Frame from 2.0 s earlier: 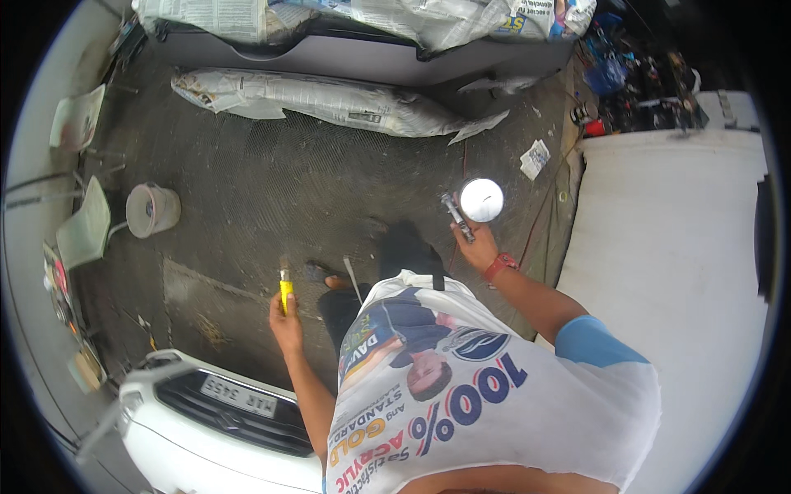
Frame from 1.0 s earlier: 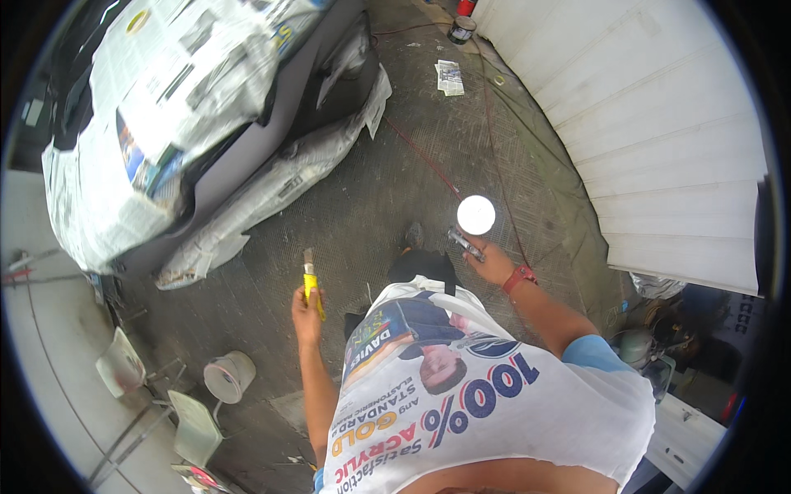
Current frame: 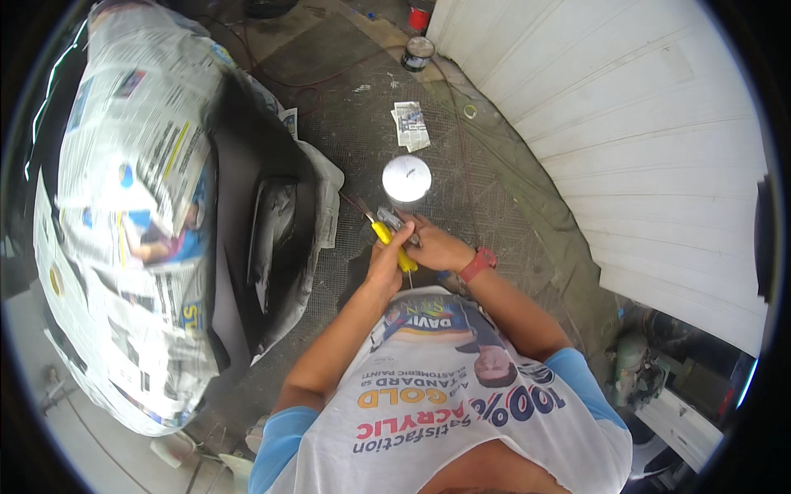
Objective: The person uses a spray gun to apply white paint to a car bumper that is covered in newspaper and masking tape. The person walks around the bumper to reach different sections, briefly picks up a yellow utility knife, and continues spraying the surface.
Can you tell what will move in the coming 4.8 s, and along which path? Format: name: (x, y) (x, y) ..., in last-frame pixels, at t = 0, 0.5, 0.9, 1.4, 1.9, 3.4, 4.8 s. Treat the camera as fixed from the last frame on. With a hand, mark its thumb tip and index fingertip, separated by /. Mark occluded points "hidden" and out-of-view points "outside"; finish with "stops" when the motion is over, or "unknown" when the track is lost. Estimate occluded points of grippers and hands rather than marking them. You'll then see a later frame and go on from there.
metal paint spray gun with cup: (400, 201) (356, 127) (389, 101) (403, 109) (430, 136) (349, 335) (296, 402)
yellow utility knife: (388, 238) (370, 150) (428, 102) (442, 99) (469, 134) (379, 429) (217, 461)
red air hose: (461, 130) (461, 130) (461, 130) (465, 126) (462, 67) (200, 438) (200, 438)
left hand: (408, 222)/(407, 222) (369, 132)/(370, 142) (407, 93)/(404, 114) (417, 97)/(420, 115) (448, 129)/(452, 141) (370, 424)/(374, 418) (216, 463)/(215, 456)
right hand: (406, 245)/(397, 207) (468, 119)/(469, 112) (453, 95)/(460, 93) (446, 94)/(452, 96) (447, 43)/(445, 40) (362, 358)/(340, 335) (294, 412)/(298, 402)

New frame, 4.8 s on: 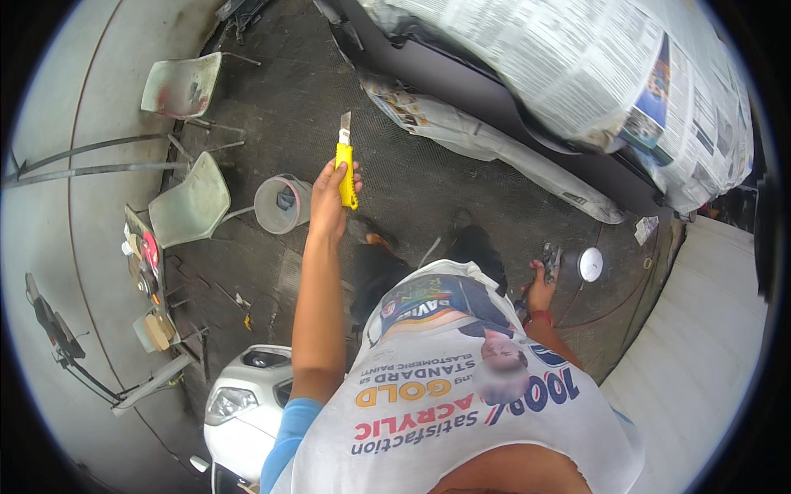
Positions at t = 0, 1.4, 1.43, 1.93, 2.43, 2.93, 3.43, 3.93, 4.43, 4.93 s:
metal paint spray gun with cup: (569, 263) (421, 232) (418, 229) (436, 236) (450, 233) (449, 236) stops
yellow utility knife: (345, 165) (339, 78) (342, 76) (354, 61) (354, 59) (356, 58) (358, 58) (362, 61) (366, 68) (368, 73)
left hand: (343, 164)/(349, 157) (336, 70)/(347, 68) (339, 68)/(350, 67) (349, 51)/(359, 53) (350, 49)/(359, 50) (352, 47)/(360, 49) (353, 46)/(363, 48) (358, 49)/(366, 52) (361, 56)/(370, 59) (365, 61)/(371, 64)
right hand: (540, 263)/(543, 258) (392, 223)/(395, 224) (389, 223)/(393, 224) (405, 233)/(414, 234) (421, 230)/(422, 233) (420, 232)/(429, 234) stops

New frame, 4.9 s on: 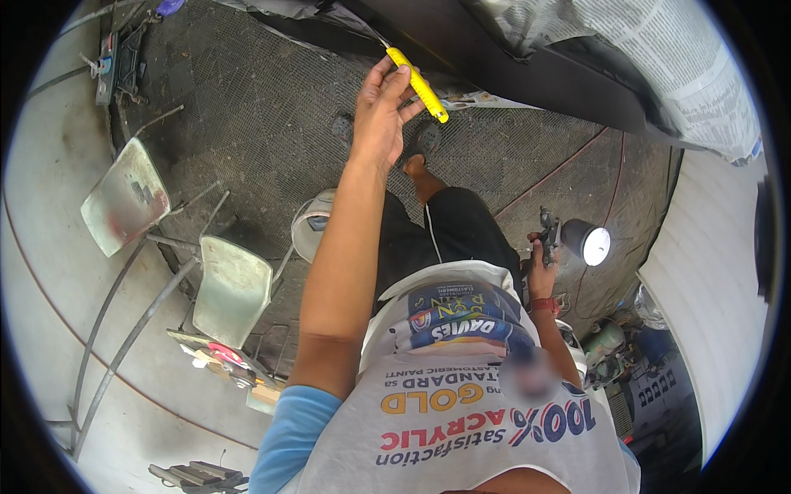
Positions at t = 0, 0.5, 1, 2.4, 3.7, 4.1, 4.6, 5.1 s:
yellow utility knife: (415, 83) (426, 90) (433, 97) (426, 84) (432, 98) (432, 94) (425, 103) (416, 109)
left hand: (405, 67)/(402, 60) (416, 77)/(413, 70) (422, 82)/(419, 76) (421, 72)/(406, 62) (437, 93)/(414, 76) (432, 85)/(414, 74) (430, 100)/(406, 84) (424, 108)/(398, 88)

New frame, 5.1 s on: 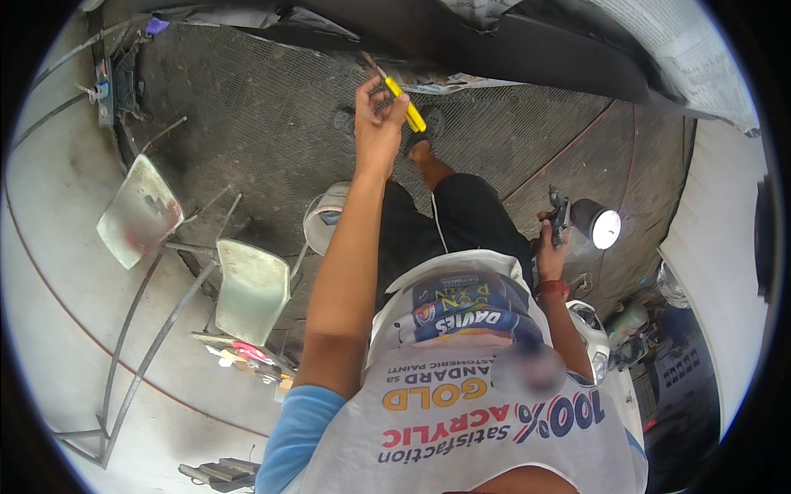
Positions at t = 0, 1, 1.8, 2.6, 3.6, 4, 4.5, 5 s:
metal paint spray gun with cup: (573, 215) (482, 132) (454, 119) (520, 160) (529, 153) (530, 154) (530, 156) (524, 148)
yellow utility knife: (400, 99) (438, 207) (431, 186) (400, 86) (398, 78) (397, 80) (389, 71) (383, 126)
left hand: (407, 96)/(380, 80) (449, 195)/(455, 183) (434, 164)/(442, 157) (382, 58)/(387, 53) (374, 45)/(376, 47) (372, 47)/(376, 49) (357, 39)/(361, 42) (359, 95)/(366, 90)
right hand: (546, 222)/(551, 211) (456, 181)/(448, 130) (426, 153)/(429, 104) (500, 195)/(493, 153) (522, 188)/(508, 145) (522, 187)/(509, 144) (523, 189)/(512, 147) (504, 185)/(494, 141)

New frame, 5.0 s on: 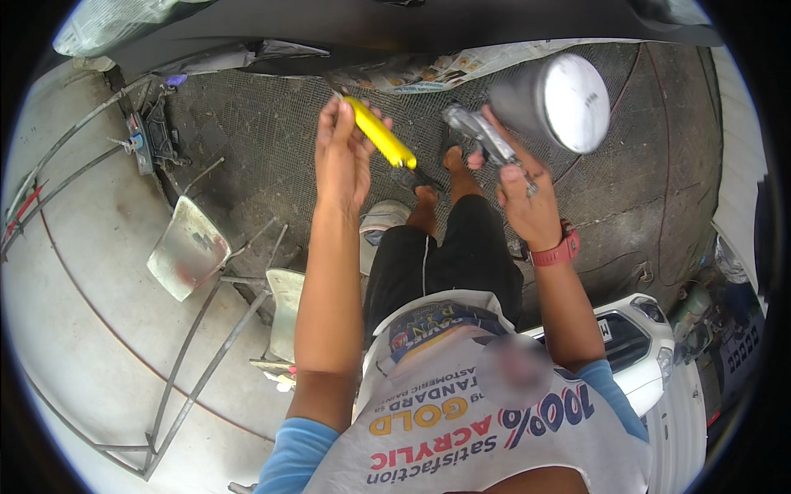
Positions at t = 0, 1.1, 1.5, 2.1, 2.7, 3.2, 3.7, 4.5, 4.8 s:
metal paint spray gun with cup: (517, 116) (381, 64) (369, 63) (361, 52) (428, 61) (418, 76) (389, 70) (388, 134) (436, 138)
yellow utility knife: (374, 130) (450, 182) (464, 180) (476, 181) (393, 219) (349, 266) (347, 251) (346, 261) (351, 262)
left hand: (342, 104)/(351, 98) (460, 167)/(443, 125) (474, 160)/(462, 124) (478, 146)/(469, 117) (401, 201)/(391, 196) (355, 246)/(345, 245) (362, 240)/(351, 235) (361, 250)/(352, 245) (366, 255)/(357, 250)
right hand: (501, 161)/(486, 118) (373, 110)/(371, 69) (364, 112)/(358, 66) (354, 112)/(348, 56) (421, 124)/(409, 78) (408, 130)/(394, 86) (382, 118)/(376, 78) (380, 179)/(385, 154) (406, 180)/(416, 154)

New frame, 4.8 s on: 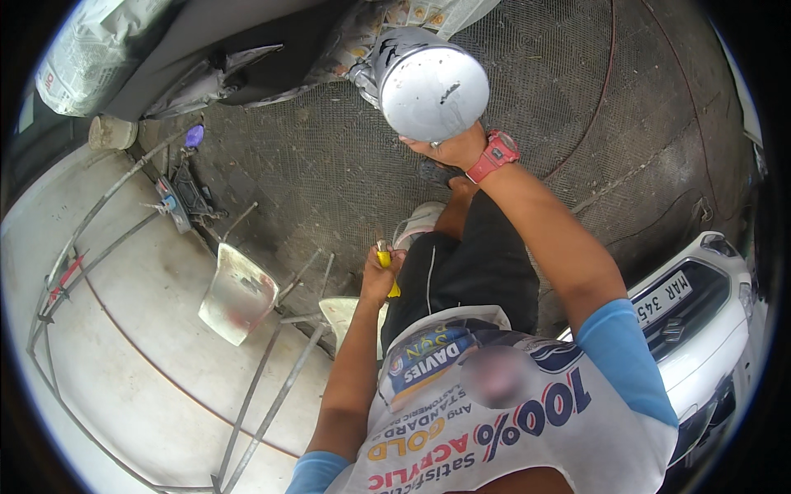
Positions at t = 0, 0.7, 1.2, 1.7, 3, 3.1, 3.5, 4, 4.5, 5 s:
metal paint spray gun with cup: (414, 86) (438, 70) (405, 74) (383, 76) (314, 50) (307, 53) (220, 77) (332, 59) (204, 85) (357, 89)
yellow utility knife: (387, 266) (428, 249) (439, 252) (437, 254) (284, 269) (282, 268) (288, 252) (278, 252) stops
left hand: (401, 254)/(391, 251) (440, 252)/(427, 243) (446, 259)/(434, 245) (443, 261)/(431, 248) (291, 258)/(285, 256) (288, 259)/(283, 256) (294, 241)/(289, 244) (284, 241)/(282, 242) stops
right hand: (399, 141)/(399, 110) (448, 121)/(432, 102) (415, 112)/(401, 85) (397, 118)/(388, 90) (293, 57)/(316, 77) (284, 60)/(307, 79) (205, 72)/(232, 94) (313, 59)/(328, 83) (184, 91)/(219, 99) (320, 112)/(355, 92)

